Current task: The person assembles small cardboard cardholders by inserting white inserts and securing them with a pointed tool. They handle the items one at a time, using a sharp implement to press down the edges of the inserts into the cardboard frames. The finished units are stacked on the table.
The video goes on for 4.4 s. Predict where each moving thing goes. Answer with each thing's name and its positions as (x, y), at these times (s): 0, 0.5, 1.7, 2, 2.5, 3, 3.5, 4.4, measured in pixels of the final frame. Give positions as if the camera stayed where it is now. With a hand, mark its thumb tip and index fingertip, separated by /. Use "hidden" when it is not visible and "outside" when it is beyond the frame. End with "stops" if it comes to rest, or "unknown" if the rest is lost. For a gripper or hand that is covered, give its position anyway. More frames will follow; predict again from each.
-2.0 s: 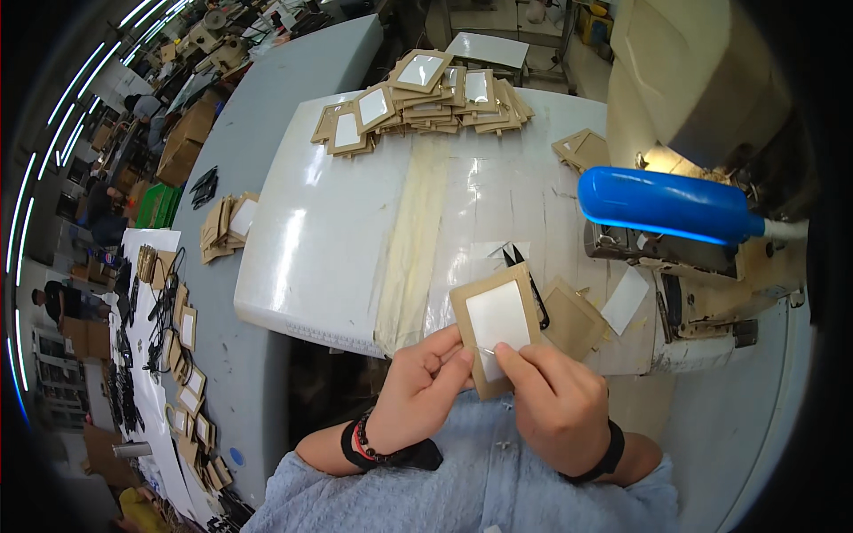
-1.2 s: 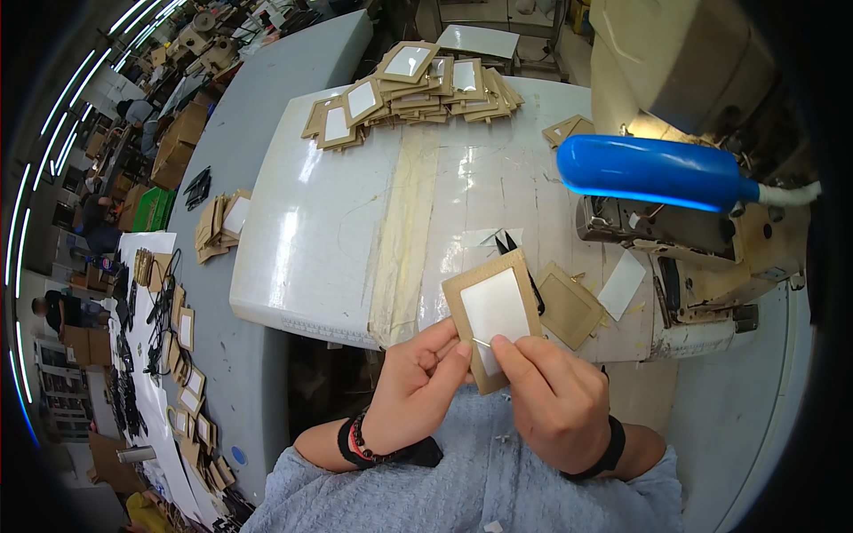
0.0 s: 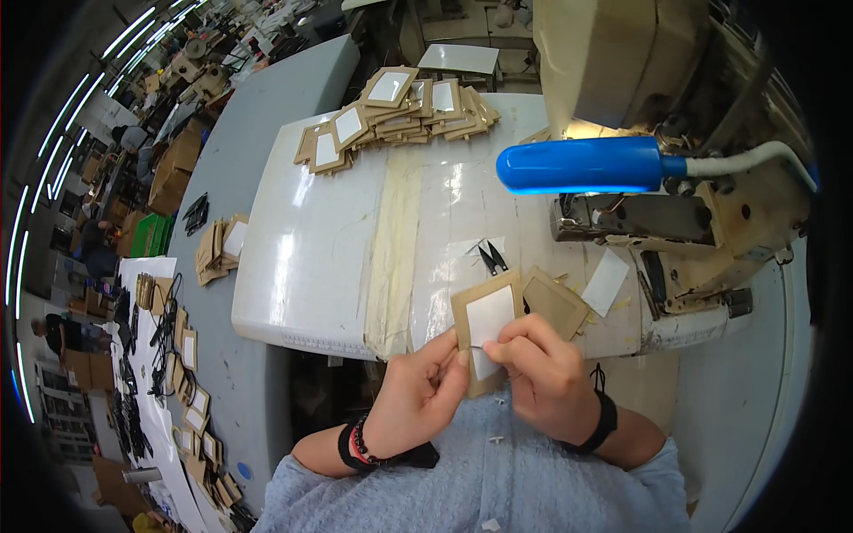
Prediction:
tan cardholder with white insert: (489, 326) (502, 355) (492, 333) (490, 340) (492, 341) (478, 306) (477, 305) (494, 312)
pointed metal awl: (481, 348) (512, 355) (539, 355) (544, 355) (548, 352) (478, 344) stops
left hand: (463, 362)/(477, 333) (466, 359)/(486, 334) (455, 342)/(469, 332) (453, 347)/(463, 346) (453, 338)/(473, 339) (448, 330)/(476, 316) (446, 336)/(474, 320) (456, 343)/(473, 338)
right hand: (514, 362)/(497, 351) (523, 358)/(524, 339) (513, 333)/(505, 333) (511, 343)/(505, 340) (521, 338)/(519, 322) (506, 365)/(487, 339) (502, 363)/(486, 336) (505, 361)/(494, 344)

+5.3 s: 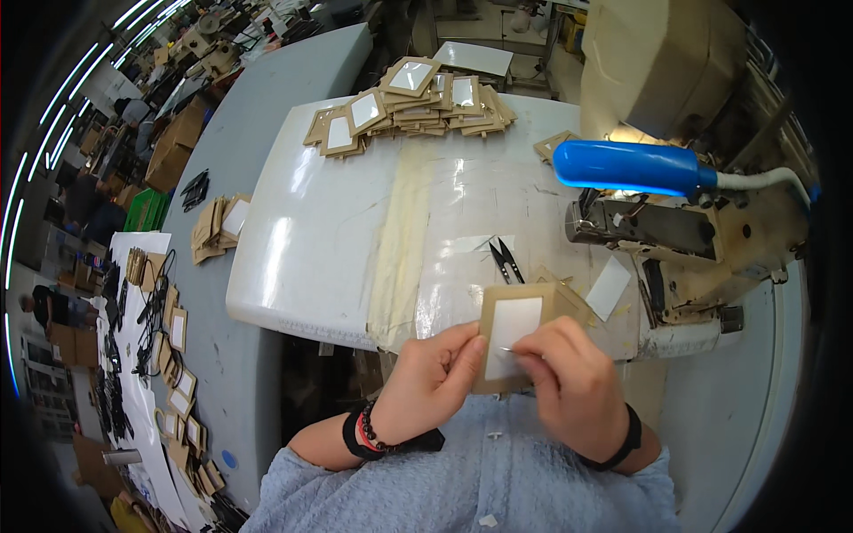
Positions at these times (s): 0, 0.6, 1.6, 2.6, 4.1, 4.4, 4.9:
tan cardholder with white insert: (514, 336) (514, 347) (514, 357) (517, 355) (521, 348) (523, 355) (520, 365)
pointed metal awl: (509, 350) hidden hidden hidden (582, 342) (585, 344) (584, 356)
left hand: (478, 343)/(490, 327) (472, 349)/(493, 338) (477, 367)/(492, 359) (475, 363)/(493, 354) (509, 328)/(508, 318) (513, 335)/(511, 329) (516, 347)/(514, 340)
right hand: (534, 362)/(529, 344) (546, 330)/(531, 327) (545, 341)/(534, 335) (546, 339)/(536, 332) (544, 334)/(543, 323) (545, 343)/(542, 334) (546, 357)/(539, 347)

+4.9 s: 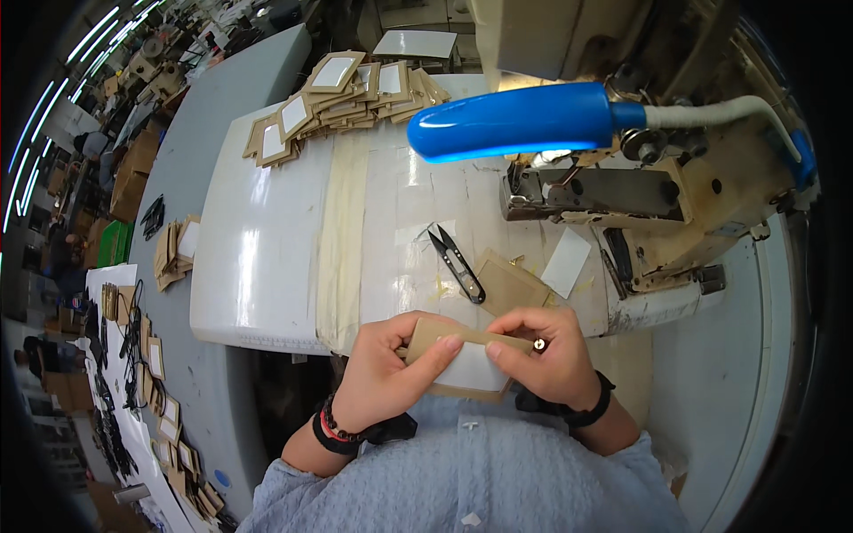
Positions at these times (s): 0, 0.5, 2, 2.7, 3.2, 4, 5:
tan cardholder with white insert: (467, 360) (461, 367) (446, 406) (446, 362) (466, 377) (465, 389) (471, 353)
pointed metal awl: (538, 344) (530, 347) (521, 359) (542, 335) (530, 318) (524, 322) (541, 320)
left hand: (457, 343)/(457, 334) (454, 350)/(454, 344) (451, 374)/(454, 374) (401, 330)/(432, 329) (448, 357)/(458, 358) (447, 370)/(444, 375) (443, 348)/(445, 356)
right hand: (494, 349)/(487, 338) (486, 356)/(481, 349) (483, 389)/(485, 393) (497, 335)/(491, 330) (478, 332)/(480, 329) (472, 341)/(474, 337) (496, 324)/(486, 306)

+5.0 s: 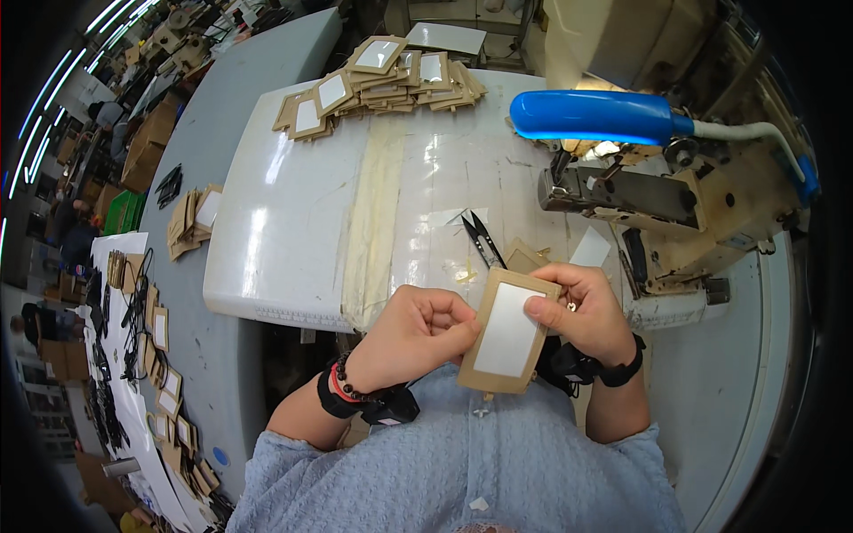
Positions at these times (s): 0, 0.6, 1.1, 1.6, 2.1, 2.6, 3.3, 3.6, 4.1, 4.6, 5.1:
tan cardholder with white insert: (508, 330) (507, 329) (502, 328) (494, 284) (251, 126) (305, 101) stops
tan cardholder with white insert: hidden hidden hidden hidden hidden (134, 360) (137, 356) (133, 359) (288, 269) (465, 283) (462, 287)
tan cardholder with white insert: hidden hidden hidden hidden hidden hidden hidden hidden (294, 243) (428, 257) (322, 241)
tan cardholder with white insert: hidden hidden hidden hidden hidden hidden hidden hidden (286, 239) (411, 244) (328, 230)
left hand: (477, 326)/(477, 335) (477, 327)/(477, 333) (478, 303)/(475, 326) (473, 336)/(486, 320) (269, 143)/(279, 147) (320, 127)/(328, 146) (166, 339)/(150, 348) (152, 359)/(145, 357) (280, 264)/(305, 254) (398, 263)/(417, 257) (285, 254)/(253, 250)
right hand: (530, 305)/(518, 289) (530, 304)/(517, 284) (526, 297)/(513, 279) (526, 266)/(521, 256) (615, 308)/(607, 285) (607, 307)/(600, 284) (552, 296)/(542, 275) (542, 304)/(531, 281) (532, 301)/(518, 291) (515, 282)/(507, 281) (516, 284)/(506, 282)

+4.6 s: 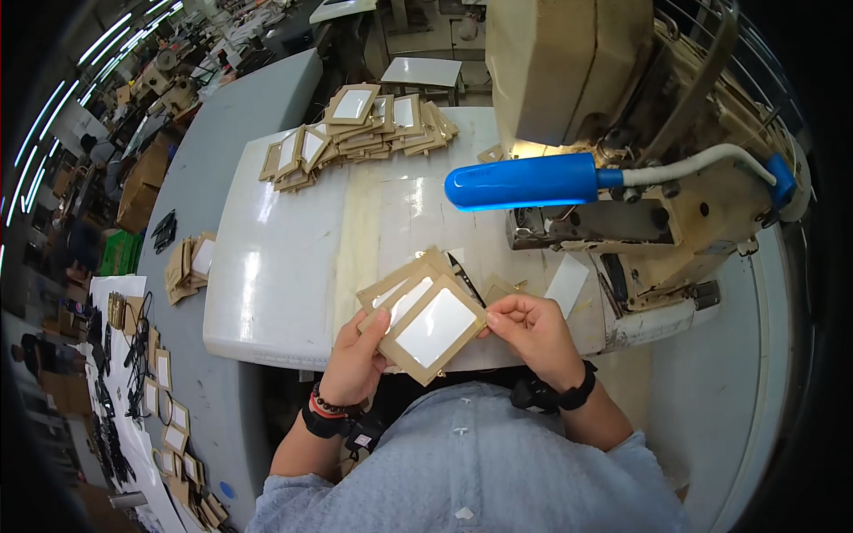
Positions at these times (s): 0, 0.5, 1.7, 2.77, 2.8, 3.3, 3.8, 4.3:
tan cardholder with white insert: (435, 328) (431, 331) (423, 347) (411, 336) (414, 335) (431, 339) (422, 357) (420, 350)
tan cardholder with white insert: (407, 301) (310, 289) stops
tan cardholder with white insert: (391, 289) (315, 278) stops
left hand: (379, 308)/(399, 300) (277, 302)/(247, 297) (450, 346)/(445, 347) (426, 316)/(487, 334) (428, 316)/(490, 336) (441, 320)/(504, 354) (437, 322)/(499, 343) (440, 320)/(509, 364)
right hand: (491, 317)/(483, 316) (490, 320)/(481, 319) (470, 337)/(464, 334) (577, 332)/(583, 323) (582, 333)/(588, 324) (585, 342)/(589, 336) (576, 338)/(582, 332) (556, 337)/(566, 331)

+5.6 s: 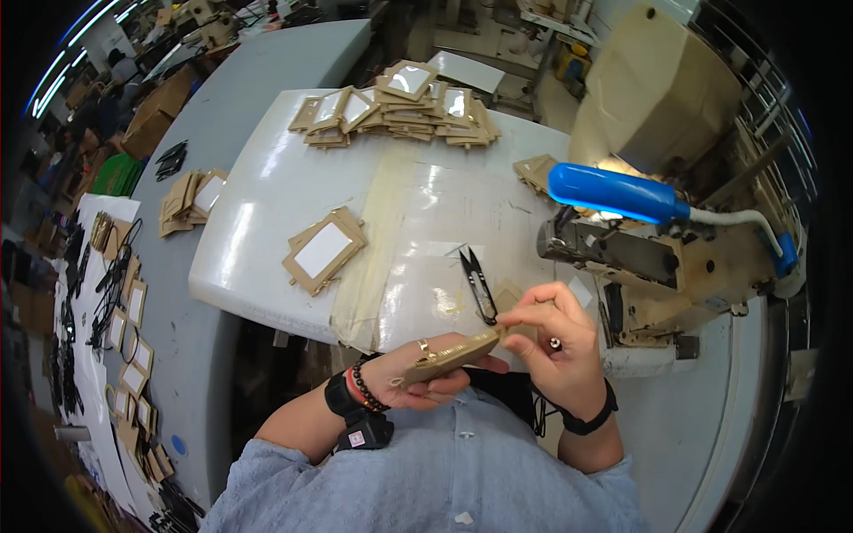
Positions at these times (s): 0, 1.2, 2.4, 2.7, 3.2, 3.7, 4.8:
pointed metal awl: (553, 342) hidden (557, 388) (556, 375) (560, 366) hidden hidden
tan cardholder with white insert: (449, 357) (211, 185) (215, 185) (215, 185) (215, 185) (215, 185) hidden
tan cardholder with white insert: (323, 251) (323, 251) (342, 274) (412, 346) (484, 359) (487, 370) (202, 194)
left hand: (471, 339)/(502, 367) (202, 198)/(194, 202) (347, 298)/(336, 261) (377, 304)/(429, 313) (458, 351)/(481, 345) (460, 357)/(483, 355) (193, 205)/(199, 200)
right hand: (514, 335)/(514, 322) (547, 374)/(549, 346) (522, 383)/(525, 358) (525, 363)/(521, 342) (527, 354)/(523, 349) (537, 368)/(532, 362) (573, 350)/(570, 348)

